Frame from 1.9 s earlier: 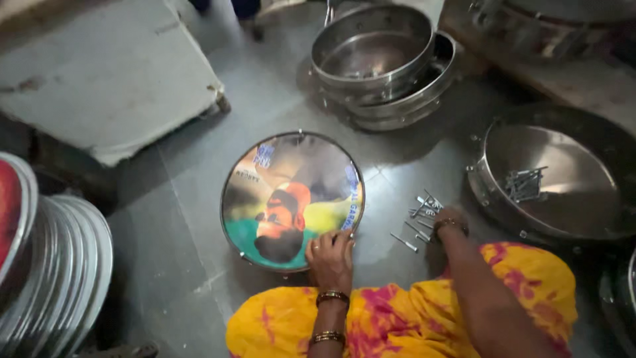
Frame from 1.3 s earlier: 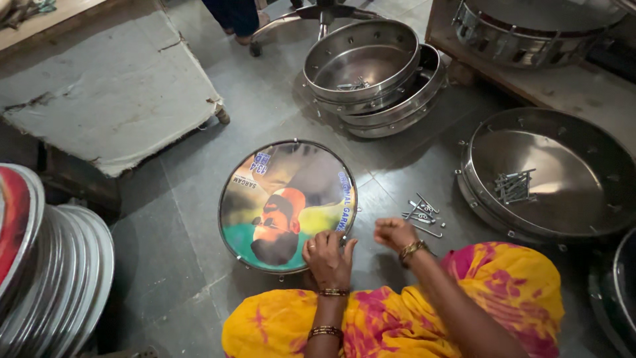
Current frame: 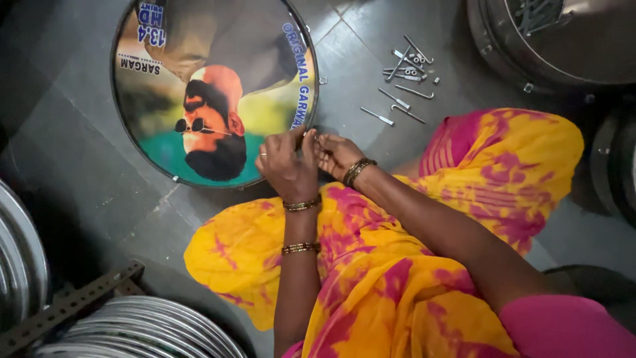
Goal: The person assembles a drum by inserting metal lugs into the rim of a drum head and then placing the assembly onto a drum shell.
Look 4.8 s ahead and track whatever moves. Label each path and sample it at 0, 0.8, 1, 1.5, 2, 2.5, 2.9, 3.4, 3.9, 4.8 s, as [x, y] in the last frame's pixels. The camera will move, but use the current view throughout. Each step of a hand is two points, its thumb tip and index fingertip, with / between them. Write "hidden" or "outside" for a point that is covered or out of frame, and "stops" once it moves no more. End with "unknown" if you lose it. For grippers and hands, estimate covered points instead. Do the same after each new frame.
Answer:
left hand: [312, 132]/[301, 128] [310, 131]/[300, 126] [311, 129]/[300, 125] [313, 131]/[301, 127] [312, 134]/[299, 131] [300, 128]/[289, 130] [299, 117]/[289, 117] [301, 120]/[289, 121] stops
right hand: [323, 135]/[319, 138] [323, 131]/[319, 134] [322, 135]/[317, 135] [321, 137]/[314, 140] [323, 131]/[316, 143] [311, 125]/[303, 134] [312, 114]/[304, 119] [314, 117]/[303, 116] [312, 119]/[301, 118] [313, 117]/[300, 126]

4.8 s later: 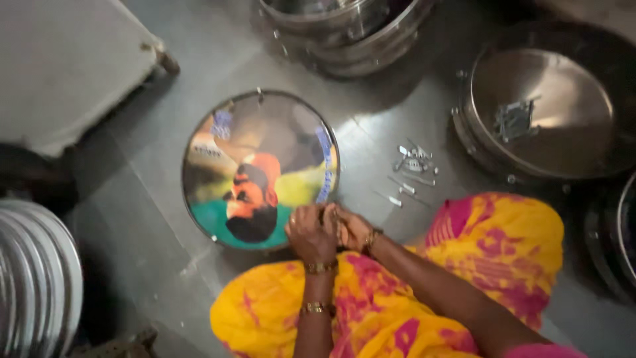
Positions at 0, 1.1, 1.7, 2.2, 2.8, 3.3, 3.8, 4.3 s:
right hand: [337, 205]/[326, 212] [340, 223]/[342, 214] [335, 218]/[342, 217] [336, 223]/[345, 214] [379, 180]/[379, 179] [382, 248]/[394, 246] [429, 168]/[435, 159] [422, 162]/[425, 159]

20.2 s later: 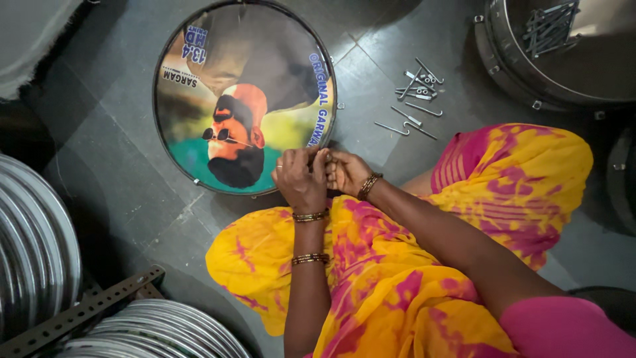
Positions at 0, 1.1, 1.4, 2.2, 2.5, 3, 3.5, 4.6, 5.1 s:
right hand: [334, 151]/[326, 159] [346, 141]/[348, 138] [326, 161]/[321, 143] [316, 165]/[312, 156] [346, 148]/[345, 145] [341, 162]/[335, 154] [338, 154]/[333, 152] [333, 148]/[325, 152] [334, 143]/[327, 155]

